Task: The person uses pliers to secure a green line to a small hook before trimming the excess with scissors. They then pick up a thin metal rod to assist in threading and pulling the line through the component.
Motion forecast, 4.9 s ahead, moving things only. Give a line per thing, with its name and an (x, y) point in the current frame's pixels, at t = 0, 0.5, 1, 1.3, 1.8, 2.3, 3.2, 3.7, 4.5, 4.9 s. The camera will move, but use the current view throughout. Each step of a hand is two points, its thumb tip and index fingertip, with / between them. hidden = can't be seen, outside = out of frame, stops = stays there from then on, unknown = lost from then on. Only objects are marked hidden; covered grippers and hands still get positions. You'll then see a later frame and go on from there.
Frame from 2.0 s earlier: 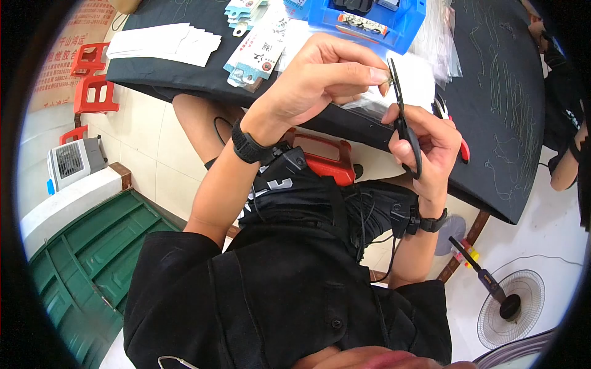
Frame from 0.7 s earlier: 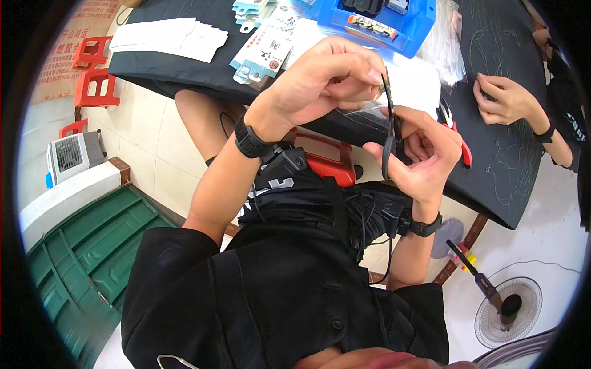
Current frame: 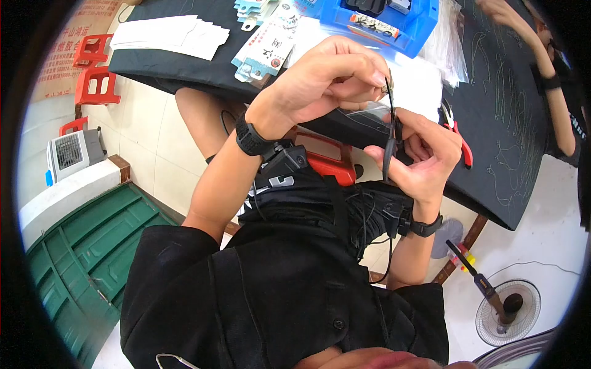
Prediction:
black scissors: (392, 127) (391, 123) (390, 123) (390, 124) (390, 120) (417, 116) (460, 98) (424, 98) stops
small hooks tied with line: (385, 89) (383, 88) (383, 89) (382, 89) (382, 86) (389, 79) (396, 46) (402, 60) outside hidden
left hand: (373, 74)/(385, 94) (373, 74)/(381, 98) (372, 74)/(384, 95) (373, 75)/(383, 96) (375, 73)/(377, 94) (378, 67)/(385, 89) (385, 44)/(397, 49) (392, 58)/(401, 63) outside unknown
right hand: (368, 146)/(392, 111) (367, 144)/(391, 111) (366, 145)/(390, 113) (366, 144)/(390, 112) (370, 140)/(389, 110) (387, 132)/(405, 103) (457, 109)/(470, 93) (420, 111)/(432, 105) (405, 263)/(420, 361) unknown

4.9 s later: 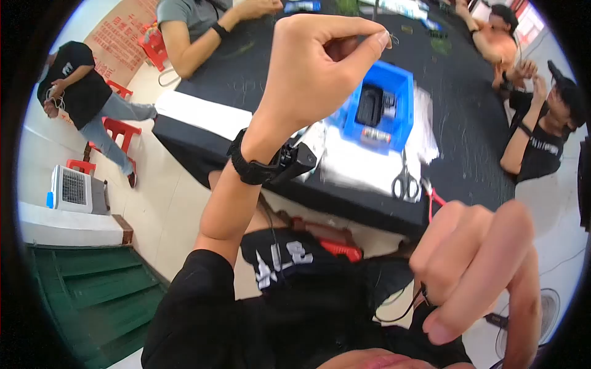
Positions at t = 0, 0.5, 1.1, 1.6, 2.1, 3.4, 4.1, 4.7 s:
small hooks tied with line: (392, 39) outside outside outside outside outside stops
left hand: (377, 43)/(378, 37) outside outside outside outside outside outside outside
right hand: (490, 206)/(504, 192) outside outside outside outside outside outside outside

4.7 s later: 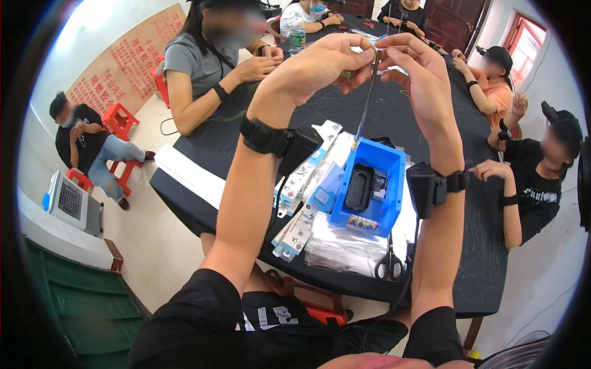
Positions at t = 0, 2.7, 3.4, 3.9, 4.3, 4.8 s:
clear plastic sleeve: hidden (436, 161) (383, 107) (403, 57) (393, 44) (392, 41)
left hand: (376, 53)/(371, 69) (391, 84)/(377, 78) (391, 93)/(384, 92) (390, 81)/(380, 91) stops
right hand: (393, 49)/(379, 46) (447, 164)/(440, 154) (385, 109)/(383, 102) (408, 53)/(410, 46) (395, 50)/(400, 42) (393, 53)/(401, 42)

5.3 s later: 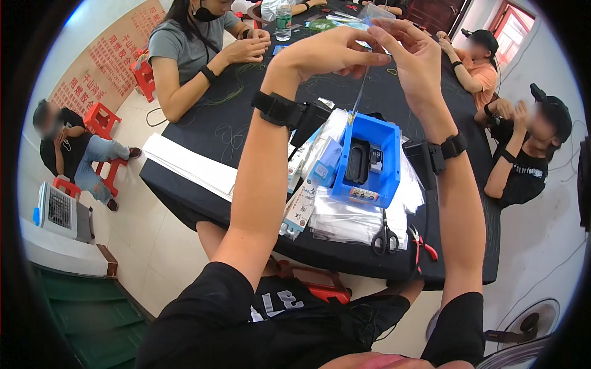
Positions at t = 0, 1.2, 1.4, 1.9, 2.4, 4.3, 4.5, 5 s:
red-handled pliers: (421, 245) (421, 245) (421, 245) (421, 245) (421, 245) hidden (404, 196) (404, 201)
clear plastic sleeve: (377, 18) (358, 69) (360, 72) (363, 73) hidden hidden hidden hidden
left hand: (386, 64)/(375, 65) (366, 18)/(360, 9) (370, 22)/(368, 9) (381, 23)/outside outside unknown
right hand: (377, 31)/(374, 22) (349, 107)/(348, 104) (349, 113)/(348, 110) (348, 116)/(348, 113) (453, 80)/(440, 65) unknown

